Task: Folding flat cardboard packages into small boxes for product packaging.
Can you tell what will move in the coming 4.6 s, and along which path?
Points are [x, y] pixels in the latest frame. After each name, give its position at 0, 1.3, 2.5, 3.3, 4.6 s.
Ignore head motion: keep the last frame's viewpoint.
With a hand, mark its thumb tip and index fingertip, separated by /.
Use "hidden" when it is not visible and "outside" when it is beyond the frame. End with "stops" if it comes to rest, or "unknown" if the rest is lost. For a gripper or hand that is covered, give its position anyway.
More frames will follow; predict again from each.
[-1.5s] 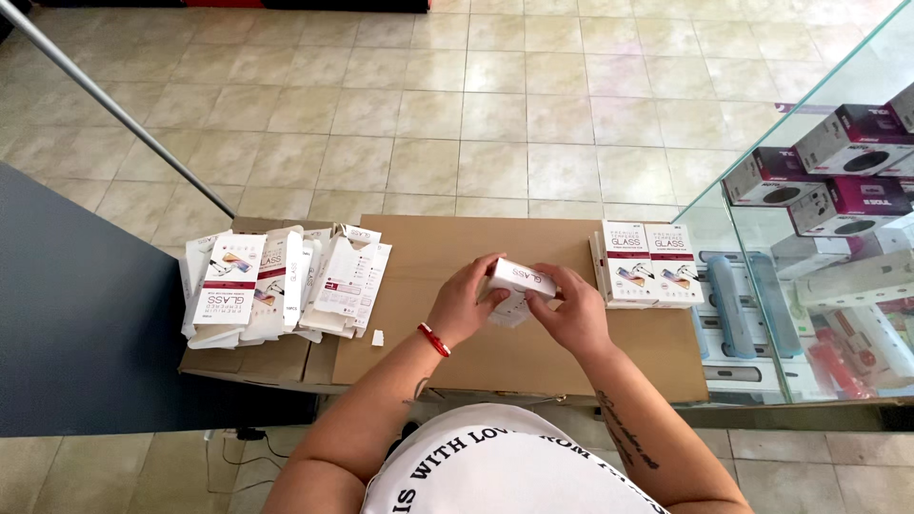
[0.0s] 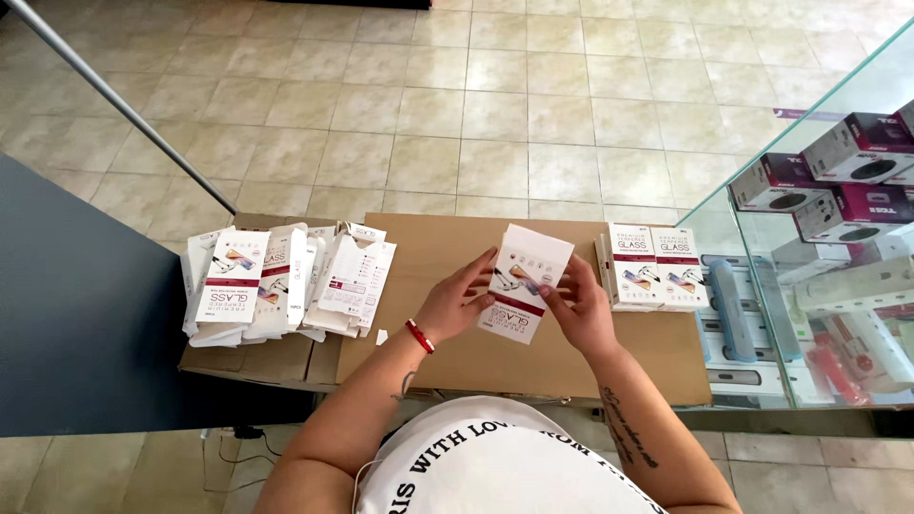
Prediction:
white and maroon screen protector box: [524, 284] [500, 290] [503, 276] [524, 254] [552, 260]
left hand: [493, 298]/[494, 249] [481, 288]/[494, 251] [487, 282]/[484, 242] [465, 254]/[465, 232] [541, 272]/[527, 256]
right hand: [541, 290]/[561, 252] [529, 270]/[522, 266] [510, 293]/[514, 259] [569, 271]/[589, 245] [554, 331]/[593, 287]

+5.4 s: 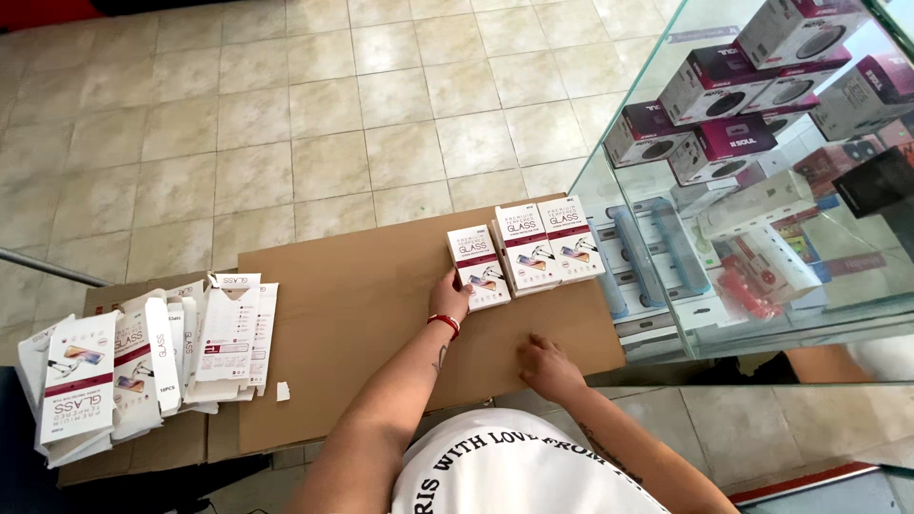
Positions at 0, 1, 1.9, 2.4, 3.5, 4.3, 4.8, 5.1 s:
white and maroon screen protector box marked A04: [224, 337] [224, 337] [233, 329] [225, 332] [370, 340] [367, 352] [370, 349] [364, 357]
left hand: [474, 287]/[458, 267] [325, 357]/[325, 349] [248, 388]/[236, 360] [207, 365]/[187, 349] [342, 323]/[338, 298] [333, 314]/[343, 312] [331, 311]/[333, 294] [313, 319]/[330, 298]
right hand: [522, 373]/[520, 350] [400, 362]/[398, 369] [253, 354]/[264, 350] [239, 383]/[246, 365] [383, 333]/[392, 292] [375, 334]/[392, 314] [380, 332]/[395, 313] [382, 330]/[396, 309]

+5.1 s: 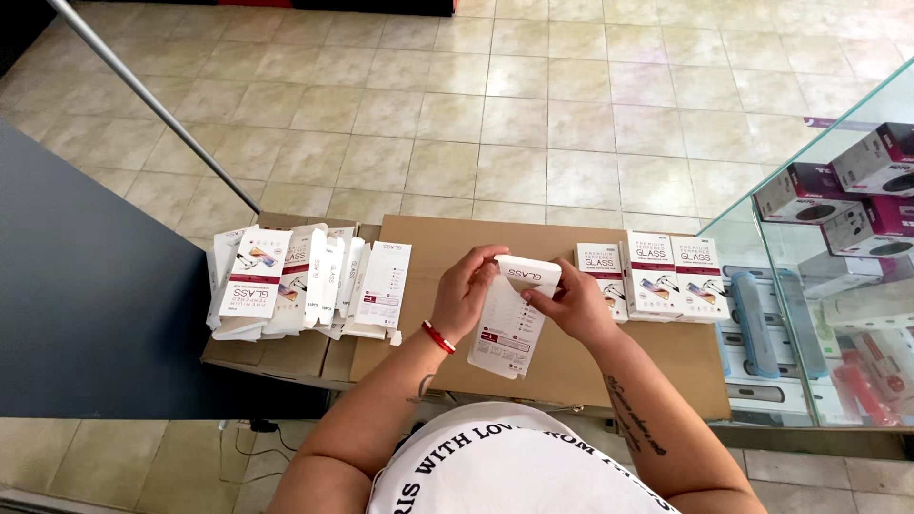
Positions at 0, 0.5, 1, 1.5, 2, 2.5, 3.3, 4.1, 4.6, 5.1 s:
white and maroon screen protector box marked A04: [513, 314] [522, 305] [523, 288] [557, 268] [554, 279] [557, 279] [558, 274] [557, 275] [539, 251] [532, 248]
left hand: [490, 264]/[506, 252] [497, 265]/[505, 256] [524, 277]/[506, 271] [508, 280]/[501, 263] [492, 284]/[494, 232] [504, 283]/[502, 229] [493, 262]/[497, 257] [502, 269]/[493, 237] [490, 286]/[467, 246] [487, 293]/[470, 264]
right hand: [527, 298]/[542, 284] [527, 300]/[541, 262] [523, 289]/[536, 263] [514, 302]/[512, 276] [518, 311]/[518, 245] [513, 316]/[520, 240] [507, 305]/[517, 234] [510, 308]/[519, 235] [523, 298]/[522, 237] [556, 261]/[603, 225]

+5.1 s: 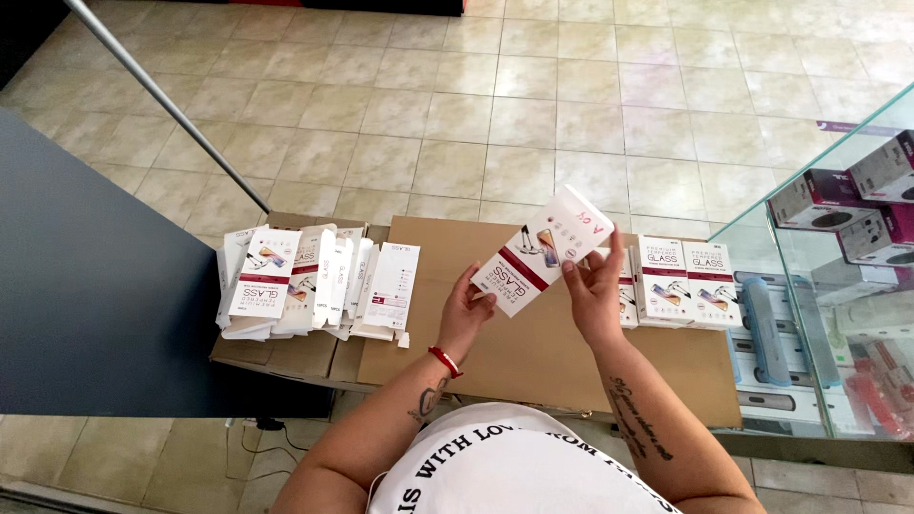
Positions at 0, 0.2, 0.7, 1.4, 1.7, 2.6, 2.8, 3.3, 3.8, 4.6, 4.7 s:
white and maroon screen protector box marked A04: [541, 251] [541, 253] [520, 276] [520, 273] [519, 272] [527, 253] [526, 253] [517, 270] [511, 272] [517, 257] [521, 255]
left hand: [495, 296]/[478, 266] [500, 292]/[477, 266] [502, 262]/[507, 251] [505, 279]/[508, 254] [505, 284]/[517, 259] [489, 264]/[492, 255] [487, 266]/[486, 257] [483, 258]/[483, 252] [479, 267]/[477, 259] [500, 301]/[480, 238] [496, 314]/[469, 241]
right hand: [565, 265]/[614, 229] [563, 264]/[592, 224] [542, 284]/[548, 265] [536, 287]/[539, 243] [537, 289]/[532, 253] [538, 290]/[526, 275] [537, 292]/[524, 278] [535, 293]/[525, 270] [541, 294]/[527, 272] [547, 272]/[569, 239] [553, 271]/[575, 239]

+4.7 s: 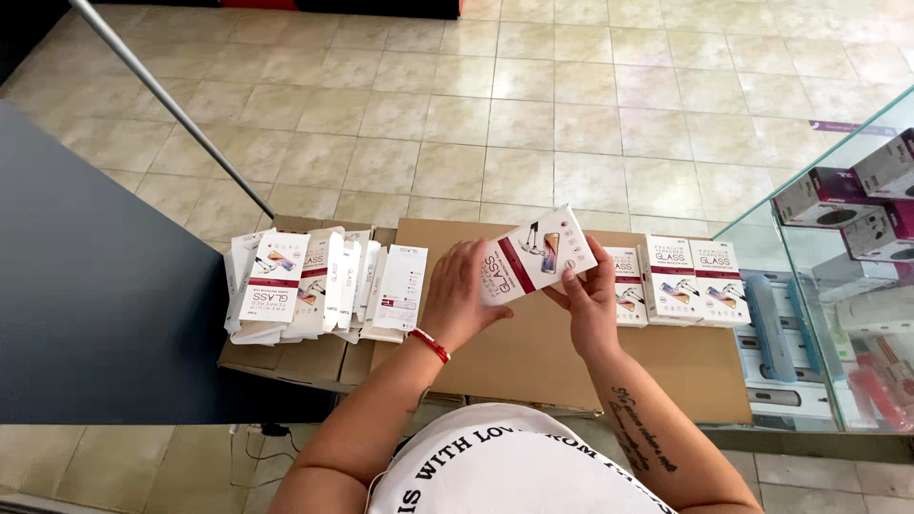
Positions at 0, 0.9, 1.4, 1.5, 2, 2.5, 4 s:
white and maroon screen protector box marked A04: [536, 256] [540, 271] [551, 280] [550, 280] [537, 277] [532, 276] [630, 278]
left hand: [510, 314]/[484, 241] [492, 253]/[477, 226] [519, 259]/[514, 225] [522, 256]/[514, 227] [508, 249]/[499, 224] [500, 228]/[476, 209] [594, 305]/[581, 296]
right hand: [568, 270]/[588, 238] [577, 301]/[594, 267] [589, 312]/[603, 276] [588, 311]/[600, 275] [576, 304]/[588, 269] [565, 308]/[578, 280] [639, 379]/[631, 367]

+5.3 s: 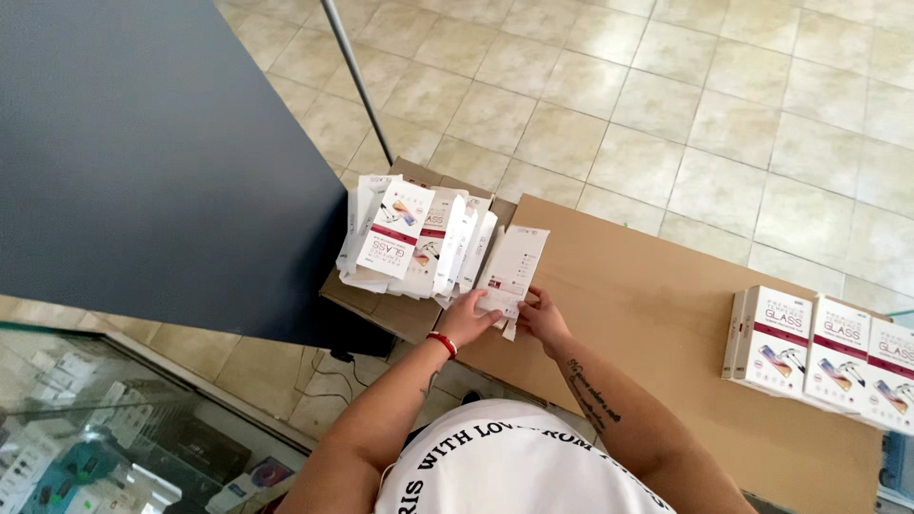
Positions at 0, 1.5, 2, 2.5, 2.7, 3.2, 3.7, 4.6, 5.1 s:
white and maroon screen protector box: [511, 271] [678, 315] [720, 345] [723, 370] [725, 362] [708, 341] [714, 347] [708, 345] [728, 351]
left hand: [505, 312]/[487, 294] [637, 326]/[639, 301] [677, 341]/[681, 292] [711, 343]/[723, 322] [710, 344]/[726, 316] [714, 342]/[734, 307] [723, 346]/[737, 323] [725, 360]/[751, 331] [723, 348]/[752, 335]
right hand: [516, 301]/[526, 288] [638, 356]/[661, 343] [730, 358]/[763, 334] [744, 370]/[755, 346] [784, 369]/[756, 369] [771, 342]/[764, 324] [756, 342]/[742, 335] [745, 345]/[746, 341] [778, 341]/[748, 331]

